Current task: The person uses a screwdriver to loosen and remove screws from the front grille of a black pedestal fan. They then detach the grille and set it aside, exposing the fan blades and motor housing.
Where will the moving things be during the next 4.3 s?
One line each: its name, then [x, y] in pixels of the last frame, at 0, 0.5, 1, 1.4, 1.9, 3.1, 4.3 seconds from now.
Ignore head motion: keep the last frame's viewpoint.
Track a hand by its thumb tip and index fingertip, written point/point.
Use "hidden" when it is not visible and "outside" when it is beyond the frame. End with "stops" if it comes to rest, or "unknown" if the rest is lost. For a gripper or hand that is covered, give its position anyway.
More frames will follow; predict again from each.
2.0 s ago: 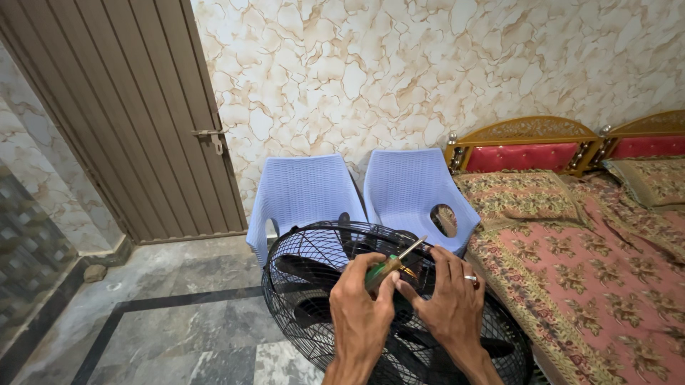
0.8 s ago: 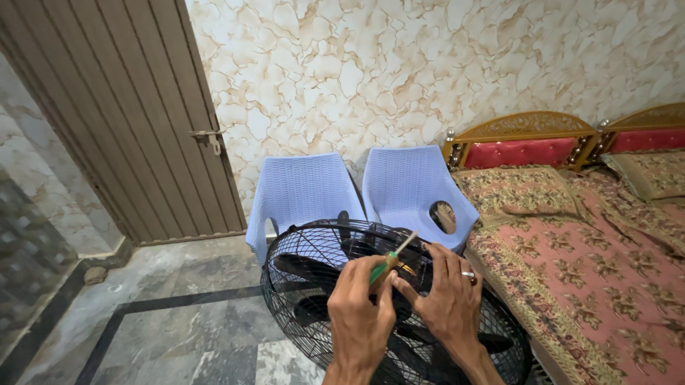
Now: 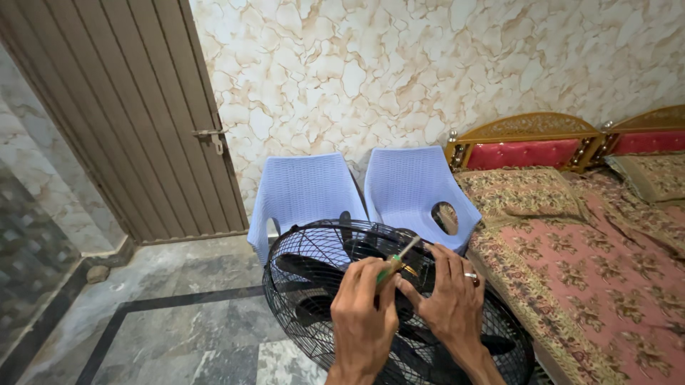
green-handled screwdriver: [397, 259] [392, 260] [339, 280] [338, 283] [349, 301] [406, 267] [399, 256]
left hand: [393, 276]/[387, 260] [390, 275]/[381, 265] [335, 291]/[322, 292] [335, 295]/[321, 296] [353, 320]/[339, 302] [412, 272]/[397, 277] [401, 276]/[395, 251]

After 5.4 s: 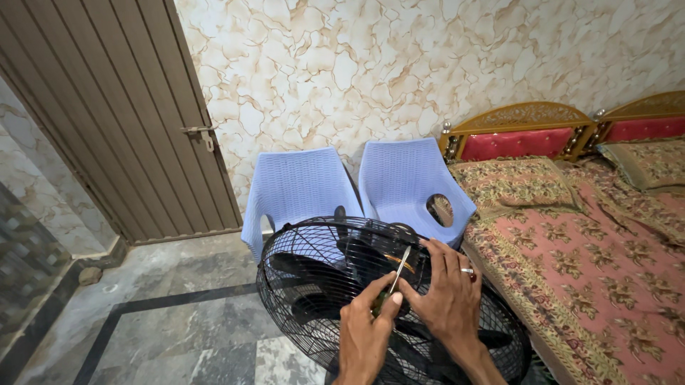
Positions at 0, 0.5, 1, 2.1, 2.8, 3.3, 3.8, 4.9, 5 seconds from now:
green-handled screwdriver: [392, 288] [392, 283] [355, 289] [356, 237] [360, 254] [348, 234] hidden [340, 189] [339, 188]
black pedestal fan: [387, 308] [387, 308] [387, 308] [375, 316] [409, 314] [401, 306] [397, 284] [399, 325] [400, 325]
left hand: [396, 296]/[391, 275] [399, 293]/[392, 271] [371, 302]/[361, 288] [367, 248]/[358, 232] [373, 262]/[361, 248] [363, 244]/[352, 235] [361, 201]/[348, 196] [355, 195]/[335, 203] [351, 199]/[337, 204]
right hand: [399, 283]/[427, 240] [399, 282]/[427, 240] [392, 282]/[430, 243] [419, 284]/[446, 238] [425, 281]/[440, 233] [424, 256]/[435, 208] [443, 193]/[454, 159] [439, 236]/[462, 204] [435, 239]/[460, 207]

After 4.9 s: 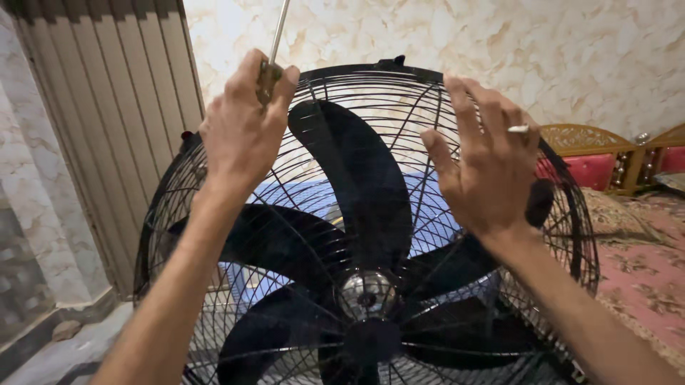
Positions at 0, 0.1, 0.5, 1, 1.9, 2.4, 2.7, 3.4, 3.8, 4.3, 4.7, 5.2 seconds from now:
green-handled screwdriver: [272, 62] [273, 66] [346, 92] [341, 95] [335, 99] [335, 102] [335, 106] [335, 110] [336, 120] [333, 158] [329, 229] [336, 284]
black pedestal fan: [367, 291] [368, 292] [363, 315] [354, 317] [347, 316] [342, 319] [341, 319] [344, 319] [344, 320] [346, 324] [346, 321] [356, 294]
left hand: [293, 74]/[273, 98] [291, 84]/[279, 104] [351, 127]/[336, 91] [347, 127]/[330, 96] [339, 129]/[326, 91] [339, 133]/[325, 96] [339, 135]/[327, 100] [337, 141]/[327, 103] [336, 149]/[330, 104] [329, 181]/[335, 133] [325, 253]/[323, 209] [334, 308]/[330, 272]
right hand: [424, 134]/[452, 83] [419, 142]/[448, 85] [352, 168]/[364, 103] [346, 166]/[359, 104] [343, 167]/[354, 103] [339, 172]/[352, 108] [341, 175]/[354, 109] [339, 196]/[347, 115] [329, 215]/[345, 133] [338, 261]/[345, 182] [339, 295]/[339, 226] [355, 336]/[353, 276]

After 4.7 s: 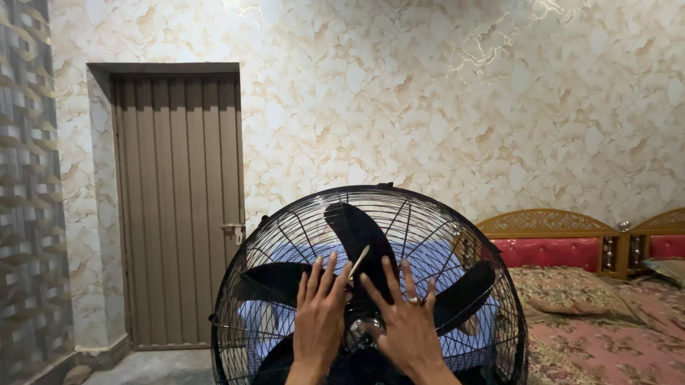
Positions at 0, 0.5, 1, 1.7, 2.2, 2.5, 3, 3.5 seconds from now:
green-handled screwdriver: [351, 276] [348, 326] [346, 347] [348, 339] hidden hidden hidden hidden
left hand: [348, 293]/[348, 262] [346, 346]/[344, 315] [345, 374]/[345, 341] [347, 367]/[344, 334] [353, 339]/[350, 315] [340, 347]/[323, 343] [321, 300]/[303, 287] [338, 282]/[323, 240]
right hand: [357, 322]/[361, 272] [363, 365]/[363, 317] [357, 378]/[353, 329] [361, 366]/[358, 319] [366, 306]/[368, 264] [373, 312]/[375, 269] [366, 284]/[373, 246] [347, 257]/[361, 205]

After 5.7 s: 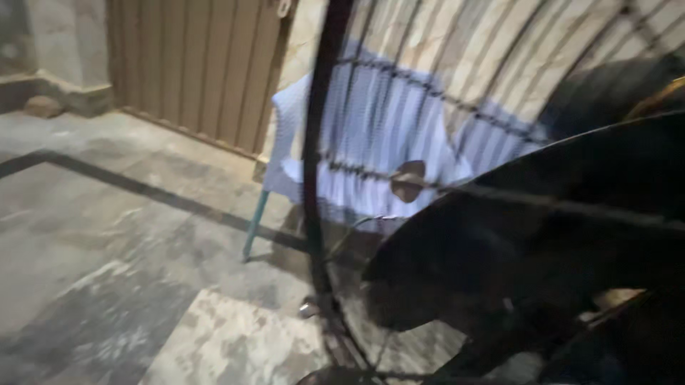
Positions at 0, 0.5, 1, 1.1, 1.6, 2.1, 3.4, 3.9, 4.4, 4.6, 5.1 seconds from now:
green-handled screwdriver: hidden hidden hidden [251, 285] hidden outside hidden hidden hidden hidden hidden
black pedestal fan: [557, 246] [557, 246] outside outside outside [578, 345] [566, 130] [583, 129] [545, 149] [532, 162] [518, 188]

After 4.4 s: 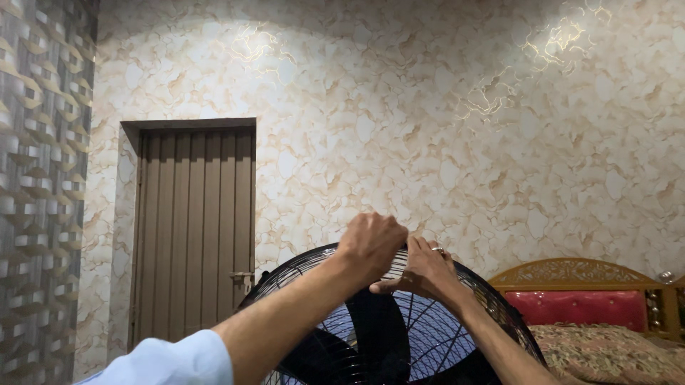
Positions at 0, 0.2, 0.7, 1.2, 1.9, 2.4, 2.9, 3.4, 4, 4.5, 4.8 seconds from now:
green-handled screwdriver: hidden hidden [394, 254] [391, 257] [394, 253] [395, 256] [397, 253] [398, 251] [399, 256] [375, 269] [378, 251]
black pedestal fan: [380, 342] [384, 345] [382, 359] [381, 355] [380, 372] [380, 372] [381, 369] [381, 370] [384, 375] outside outside
left hand: [378, 240]/[379, 246] [394, 272]/[392, 267] [392, 279]/[393, 274] [389, 287]/[387, 273] [394, 275]/[393, 271] [397, 287]/[394, 276] [405, 226]/[405, 217] [401, 273]/[403, 273] [401, 282]/[393, 271] [377, 287]/[371, 266] [375, 262]/[372, 263]
right hand: [376, 294]/[413, 237] [404, 282]/[403, 250] [404, 261]/[409, 242] [411, 263]/[409, 242] [410, 262]/[409, 241] [403, 263]/[410, 242] [381, 294]/[417, 247] [406, 273]/[409, 242] [412, 262]/[409, 240] [384, 292]/[405, 232] [389, 294]/[406, 242]

